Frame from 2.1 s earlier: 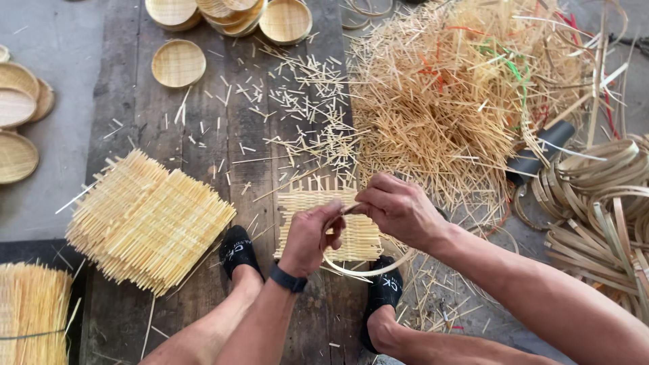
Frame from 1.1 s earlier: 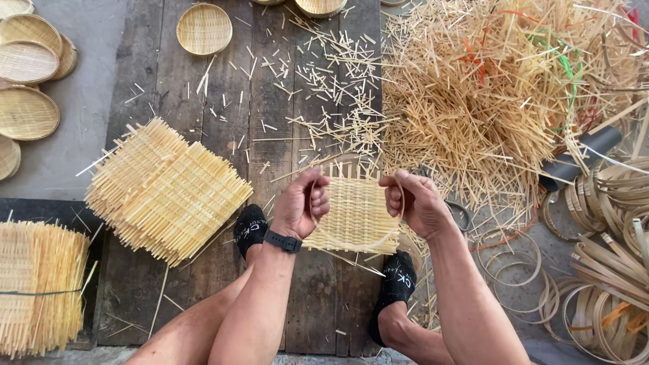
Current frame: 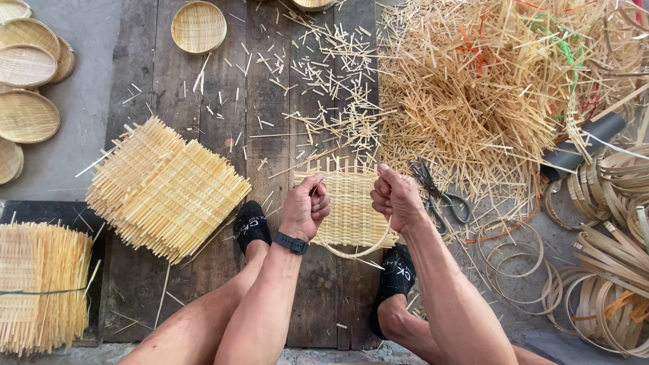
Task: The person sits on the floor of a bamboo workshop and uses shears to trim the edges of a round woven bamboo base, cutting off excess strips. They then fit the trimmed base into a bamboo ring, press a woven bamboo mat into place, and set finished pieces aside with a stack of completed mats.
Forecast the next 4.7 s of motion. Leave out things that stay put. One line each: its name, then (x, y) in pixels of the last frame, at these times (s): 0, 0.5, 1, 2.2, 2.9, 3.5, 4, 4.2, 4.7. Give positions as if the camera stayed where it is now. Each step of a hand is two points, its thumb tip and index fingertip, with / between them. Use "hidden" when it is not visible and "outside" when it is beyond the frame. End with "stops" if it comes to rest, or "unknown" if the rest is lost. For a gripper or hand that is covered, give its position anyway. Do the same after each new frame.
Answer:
thin bamboo ring: (351, 215) (329, 190) (339, 195) (321, 205) (323, 175) (316, 122) (328, 126) (317, 132) hidden
woven bamboo mat: (349, 208) (349, 208) (349, 208) (349, 208) (324, 163) (308, 108) (327, 112) (316, 121) (333, 118)
large metal shears: (438, 198) (438, 198) (438, 198) (438, 198) (438, 198) (438, 198) (438, 198) (438, 198) (387, 111)
left hand: (316, 175)/(317, 193) (283, 160)/(288, 175) (308, 180)/(305, 181) (292, 198)/(288, 195) (314, 155)/(315, 149) (310, 101)/(312, 103) (324, 98)/(323, 101) (320, 117)/(315, 107) (332, 148)/(325, 130)
right hand: (380, 163)/(385, 187) (380, 176)/(367, 205) (372, 190)/(374, 186) (349, 198)/(353, 195) (305, 205)/(305, 169) (305, 131)/(303, 111) (330, 97)/(329, 103) (364, 95)/(365, 92) (389, 148)/(400, 131)

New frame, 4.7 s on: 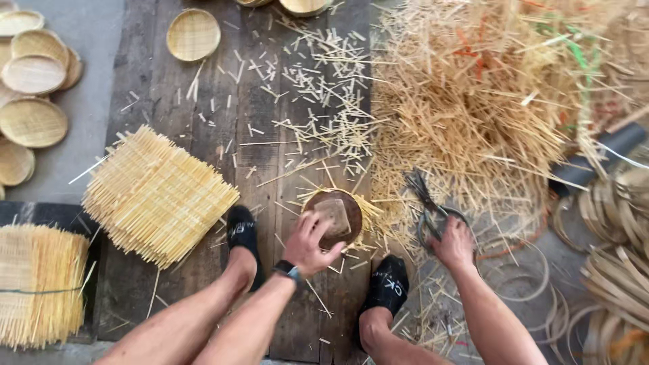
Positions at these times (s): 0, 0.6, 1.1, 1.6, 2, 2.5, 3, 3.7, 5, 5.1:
woven bamboo mat: (340, 215) (334, 214) (331, 215) (329, 218) (323, 220) (325, 217) (322, 220) (323, 214) hidden hidden
large metal shears: (433, 211) (403, 226) (386, 238) (378, 217) (371, 212) (370, 210) (368, 212) (367, 211) (372, 213) (376, 218)
left hand: (341, 246)/(330, 220) (340, 246)/(347, 205) (339, 235)/(325, 194) (330, 238)/(331, 198) (317, 240)/(339, 208) (338, 239)/(325, 198) (321, 246)/(330, 204) (331, 238)/(321, 200) (328, 244)/(329, 202) (323, 245)/(329, 205)
right hand: (428, 235)/(446, 210) (390, 257)/(393, 252) (377, 255)/(398, 258) (389, 230)/(404, 218) (383, 227)/(399, 211) (392, 227)/(400, 213) (386, 227)/(399, 215) (381, 228)/(397, 215) (388, 229)/(396, 215) (391, 231)/(399, 219)

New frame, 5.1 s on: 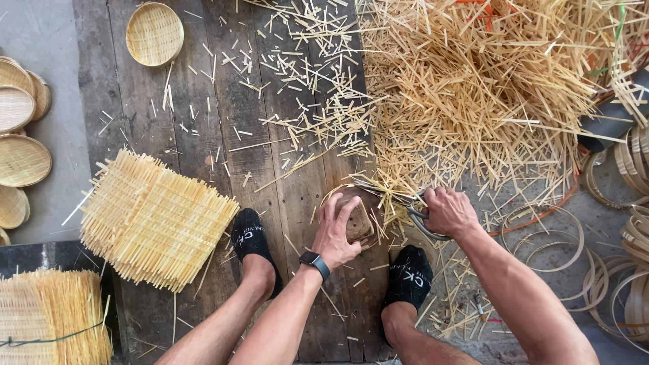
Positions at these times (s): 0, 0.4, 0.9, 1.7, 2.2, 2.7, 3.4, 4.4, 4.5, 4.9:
thin bamboo ring: hidden hidden (346, 217) (363, 224) (359, 223) (357, 214) (367, 196) (164, 7) stops
woven bamboo mat: hidden hidden hidden hidden hidden hidden (366, 192) (164, 7) stops
round dark wooden mold: (352, 216) (350, 218) (348, 217) (362, 229) (360, 226) (357, 214) (374, 210) (363, 208) (357, 204) (352, 200)
large metal shears: (410, 204) (408, 200) (420, 192) (444, 178) stops
woven bamboo mat: (171, 229) (171, 229) (171, 229) (171, 229) (171, 229) (171, 229) (171, 229) (171, 229) (171, 229) (171, 214)
left hand: (355, 242)/(356, 198) (342, 245)/(366, 205) (360, 244)/(353, 197) (357, 187)/(351, 183) (337, 220)/(331, 214) (347, 234)/(349, 231) (351, 195)/(352, 187) (347, 199)/(350, 195) (332, 195)/(324, 186) (206, 215)/(183, 190)
right hand: (425, 212)/(432, 198) (418, 204)/(431, 197) (425, 203)/(443, 203) (384, 213)/(389, 209) (385, 225)/(386, 223) (377, 232)/(377, 237) (368, 222)/(382, 203) (388, 201)/(373, 194) (380, 196)/(375, 193) (374, 209)/(372, 217)

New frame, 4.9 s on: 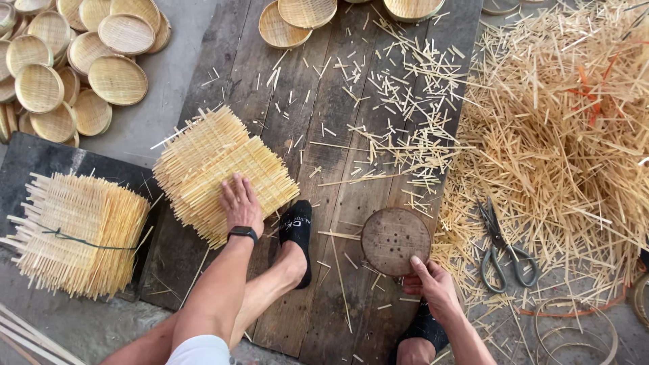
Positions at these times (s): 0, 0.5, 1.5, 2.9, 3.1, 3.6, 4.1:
woven bamboo mat: (239, 191) (239, 193) (382, 250) (371, 288) stops
thin bamboo ring: hidden hidden hidden outside outside (408, 244) (385, 285)
left hand: (254, 201)/(245, 170) (235, 168)/(244, 148) (348, 241)/(344, 231) (409, 264)/(429, 302) (405, 242)/(389, 294) (345, 210)/(365, 214) (370, 226)/(361, 241)
right hand: (415, 258)/(408, 264) (436, 256)/(428, 258) (411, 259)/(418, 255) (427, 329)/(432, 321) (415, 322)/(413, 308) (494, 251)/(458, 251) (441, 257)/(426, 272)

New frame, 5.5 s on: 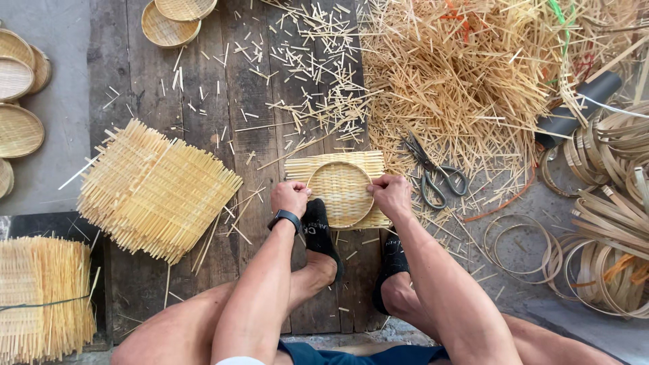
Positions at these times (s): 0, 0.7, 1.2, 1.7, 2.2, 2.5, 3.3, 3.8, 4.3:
round dark wooden mold: hidden hidden hidden hidden hidden (337, 181) (342, 181) (344, 181) (347, 190)
large metal shears: (432, 170) (432, 170) (432, 170) (432, 170) (432, 170) (432, 169) (409, 189) (393, 193) (387, 189)
woven bamboo mat: (339, 192) (333, 178) (340, 146) (333, 141) (357, 156) (355, 176) (357, 146) (357, 146) (360, 155)
thin bamboo ring: (340, 195) (337, 196) (349, 189) (342, 190) (344, 163) hidden hidden hidden hidden
left hand: (311, 188)/(306, 186) (310, 178)/(306, 181) (335, 166)/(337, 164) (339, 156)/(335, 161) (343, 176)/(340, 160) (341, 224)/(338, 214) (350, 198)/(331, 160) (349, 198)/(335, 161) (344, 208)/(353, 169)
right hand: (367, 184)/(371, 179) (354, 202)/(359, 173) (324, 231)/(322, 191) (343, 153)/(341, 150) (454, 160)/(456, 156) (439, 193)/(443, 182) (391, 197)/(395, 202) (389, 205)/(414, 195) (405, 198)/(414, 184)

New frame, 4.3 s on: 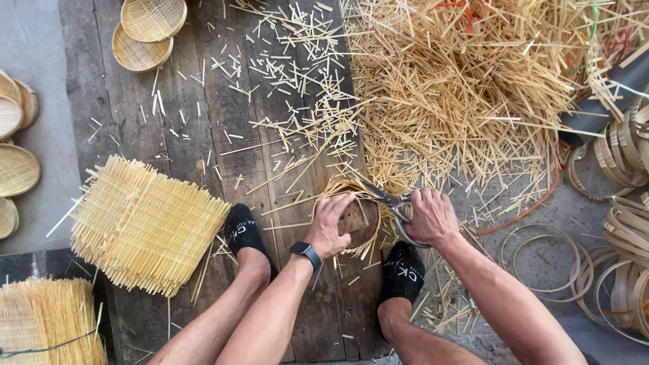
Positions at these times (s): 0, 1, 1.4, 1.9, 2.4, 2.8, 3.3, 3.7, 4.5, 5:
round dark wooden mold: (349, 216) (345, 215) (338, 208) (346, 214) (344, 217) (338, 212) (341, 212) (342, 215) (340, 218) (351, 231)
large metal shears: (396, 205) (397, 200) (396, 198) (390, 196) (386, 196) (391, 195) (384, 193) (384, 195) (402, 191) (442, 178)
thin bamboo ring: hidden hidden hidden hidden hidden hidden hidden hidden (339, 217) (353, 225)
left hand: (347, 236)/(353, 194) (347, 238)/(349, 195) (355, 226)/(325, 195) (349, 237)/(344, 198) (337, 239)/(348, 201) (360, 229)/(331, 196) (356, 233)/(333, 189) (350, 239)/(347, 193) (351, 244)/(347, 199) (347, 193)/(342, 191)
right hand: (415, 217)/(425, 200) (403, 207)/(421, 195) (406, 210)/(426, 194) (402, 208)/(417, 189) (413, 205)/(415, 189) (399, 209)/(417, 190) (396, 207)/(412, 188) (398, 210)/(414, 186) (410, 201)/(424, 199) (373, 215)/(377, 216)

